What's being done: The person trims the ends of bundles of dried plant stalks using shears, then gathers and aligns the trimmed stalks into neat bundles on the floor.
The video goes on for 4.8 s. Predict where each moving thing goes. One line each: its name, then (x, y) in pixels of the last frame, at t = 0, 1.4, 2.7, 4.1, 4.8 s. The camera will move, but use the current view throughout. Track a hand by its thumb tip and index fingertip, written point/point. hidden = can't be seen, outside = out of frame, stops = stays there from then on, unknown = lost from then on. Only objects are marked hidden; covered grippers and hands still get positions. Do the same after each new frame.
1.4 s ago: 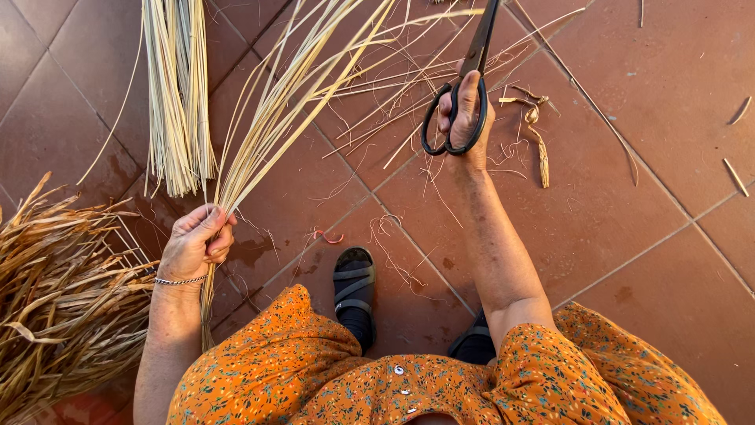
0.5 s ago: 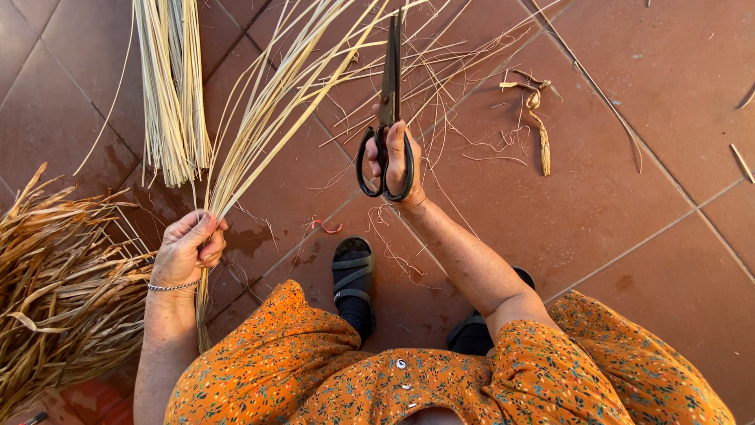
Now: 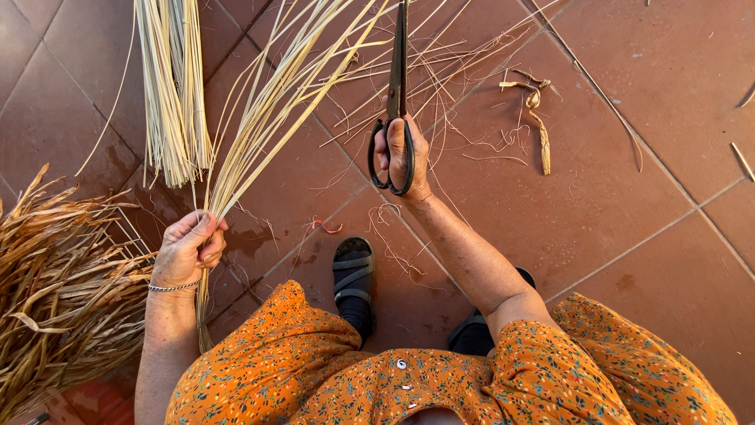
large black-handled shears: (396, 100) (412, 86) (439, 92) (402, 111) (412, 127)
thin bundle of pale dried stalks: (250, 159) (265, 163) (268, 181) (295, 185) (331, 138)
left hand: (208, 216)/(223, 227) (221, 221)/(233, 231) (230, 243)/(243, 252) (261, 242)/(266, 246) (384, 97)/(393, 94)
right hand: (395, 122)/(383, 101) (397, 108)/(416, 73) (415, 103)/(433, 76) (385, 141)/(408, 105) (401, 159)/(420, 121)

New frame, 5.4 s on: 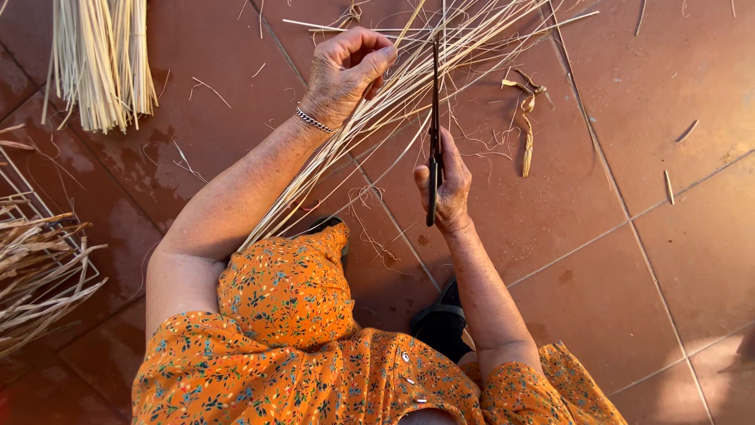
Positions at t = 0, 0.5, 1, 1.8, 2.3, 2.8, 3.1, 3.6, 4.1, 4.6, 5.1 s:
large black-handled shears: (434, 136) (433, 155) (424, 141) (500, 90) (539, 98) (604, 133) (585, 191) (496, 179) (453, 117) (494, 121) (498, 125)
thin bundle of pale dried stalks: (360, 125) (360, 125) (360, 125) (360, 125) (360, 125) (360, 125) (350, 137) (305, 150) (370, 154) (403, 178) (411, 179)
left hand: (391, 54)/(391, 52) (395, 62)/(394, 66) (398, 82)/(397, 75) (380, 85)/(383, 88) (387, 78)/(388, 73) (404, 196)/(399, 105) (346, 170)/(334, 129) (310, 122)/(304, 112) (308, 152)/(321, 172) (339, 156)/(354, 171) (348, 184)/(349, 186)
right hand: (414, 164)/(442, 127) (415, 182)/(442, 140) (405, 171)/(440, 129) (499, 128)/(500, 78) (535, 103)/(526, 83) (588, 137)/(590, 166) (573, 198)/(575, 223) (487, 205)/(499, 178) (452, 137)/(450, 138) (490, 136)/(484, 141) (491, 136)/(482, 126)

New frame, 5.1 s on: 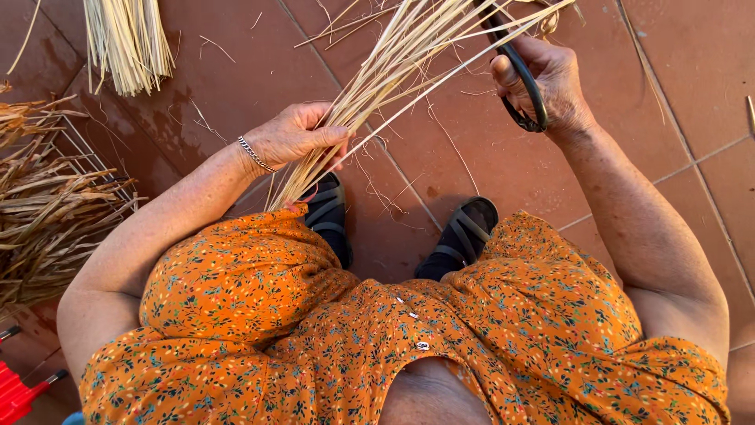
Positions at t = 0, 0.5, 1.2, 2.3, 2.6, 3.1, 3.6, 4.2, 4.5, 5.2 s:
large black-handled shears: (505, 50) (525, 45) (708, 72) (688, 40) (669, 49) (577, 68) (622, 31) (643, 10) (657, 11) (503, 100)
thin bundle of pale dried stalks: (360, 100) (395, 81) (455, 40) (467, 20) (441, 15) (386, 60) (374, 79) (378, 89) (377, 89) (358, 85)
left hand: (342, 130)/(347, 134) (398, 92)/(396, 101) (460, 57)/(451, 52) (438, 43)/(438, 56) (407, 26)/(417, 44) (358, 73)/(361, 88) (344, 98)/(350, 100) (339, 114)/(344, 112) (337, 113)/(342, 112) (322, 112)/(330, 114)
right hand: (492, 61)/(490, 55) (507, 60)/(507, 32) (649, 71)/(678, 56) (635, 47)/(657, 30) (677, 58)/(652, 43) (599, 70)/(556, 73) (649, 49)/(607, 16) (657, 25)/outside (664, 23)/(621, 9) (506, 112)/(494, 117)

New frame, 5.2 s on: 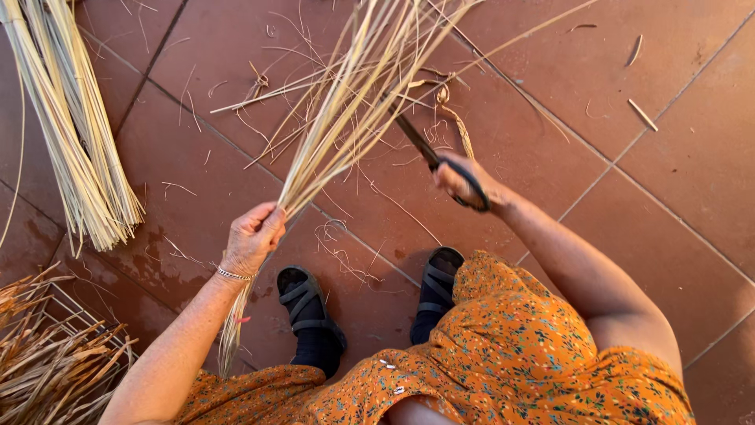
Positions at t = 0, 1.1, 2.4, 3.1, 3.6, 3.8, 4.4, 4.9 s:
large black-handled shears: (433, 159) (429, 145) (494, 90) (577, 18) (561, 46) (561, 33) (595, 4) (522, 66)
thin bundle of pale dried stalks: (297, 191) (359, 150) (364, 143) (359, 152) (330, 140) (326, 146) (320, 154) (290, 145)
left hand: (281, 214)/(290, 213) (381, 151)/(379, 151) (364, 146)/(374, 163) (360, 164)/(369, 172) (326, 154)/(334, 158) (320, 157)/(330, 164) (310, 168)/(321, 176) (274, 164)/(290, 173)
right hand: (437, 169)/(432, 173) (419, 163)/(423, 141) (466, 121)/(498, 74) (577, 24)/outside (581, 55)/(545, 34) (587, 40)/(549, 9) (605, 6)/(562, 5) (544, 83)/(502, 64)

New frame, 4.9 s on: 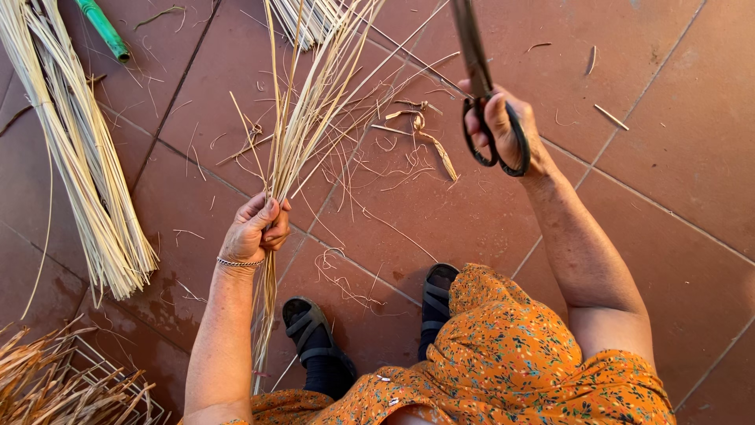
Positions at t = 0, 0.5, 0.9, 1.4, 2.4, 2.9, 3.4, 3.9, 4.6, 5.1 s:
large black-handled shears: (481, 89) (452, 89) (446, 95) (448, 94) (485, 71) (472, 67) (504, 45) (504, 43) (556, 25) (498, 30)
thin bundle of pale dried stalks: (283, 183) (284, 187) (283, 190) (283, 188) (253, 195) (254, 196) (256, 197) (261, 199) (266, 195) (286, 201)
left hand: (270, 201)/(285, 208) (271, 206)/(288, 214) (272, 209)/(287, 217) (269, 209)/(285, 218) (238, 218)/(257, 227) (240, 223)/(259, 233) (241, 224)/(261, 234) (245, 226)/(264, 237) (248, 225)/(265, 233) (264, 234)/(277, 244)
right hand: (500, 101)/(465, 89) (464, 102)/(440, 96) (459, 106)/(434, 100) (444, 107)/(433, 109) (509, 68)/(462, 68) (449, 84)/(476, 63) (473, 67)/(520, 37) (479, 54)/(516, 27) (595, 30)/(535, 18) (523, 5)/(476, 36)

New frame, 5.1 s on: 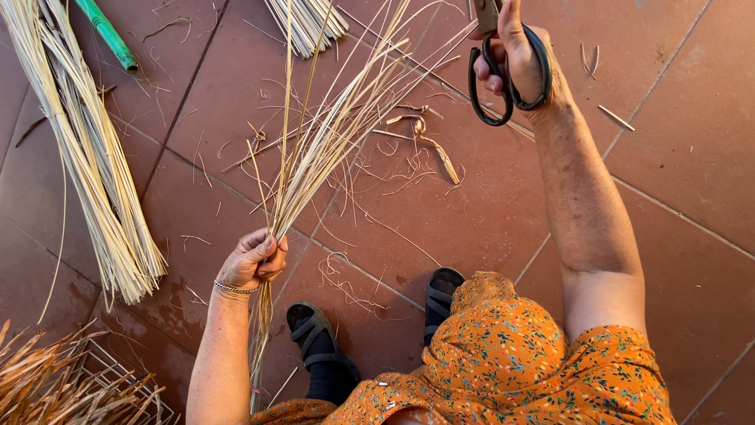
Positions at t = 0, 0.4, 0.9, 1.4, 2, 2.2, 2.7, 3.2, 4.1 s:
large black-handled shears: (495, 33) (498, 35) (500, 26) (506, 41) (529, 96) (523, 88) (479, 124) (446, 131) (437, 137)
thin bundle of pale dried stalks: (289, 207) (288, 208) (292, 208) (283, 207) (254, 184) (283, 176) (309, 180) (310, 186) (317, 190)
left hand: (268, 239)/(281, 248) (267, 239)/(280, 248) (270, 243)/(283, 252) (264, 237)/(277, 245) (253, 184)/(268, 181) (282, 188)/(292, 183) (311, 187)/(316, 182) (307, 187)/(320, 193) (309, 200)/(323, 212)
right hand: (519, 8)/(474, 40) (522, 11)/(474, 41) outside/(477, 27) (517, 10)/(495, 34) (513, 106)/(531, 88) (506, 102)/(513, 84) (464, 147)/(472, 115) (433, 169)/(452, 119) (426, 177)/(447, 118)

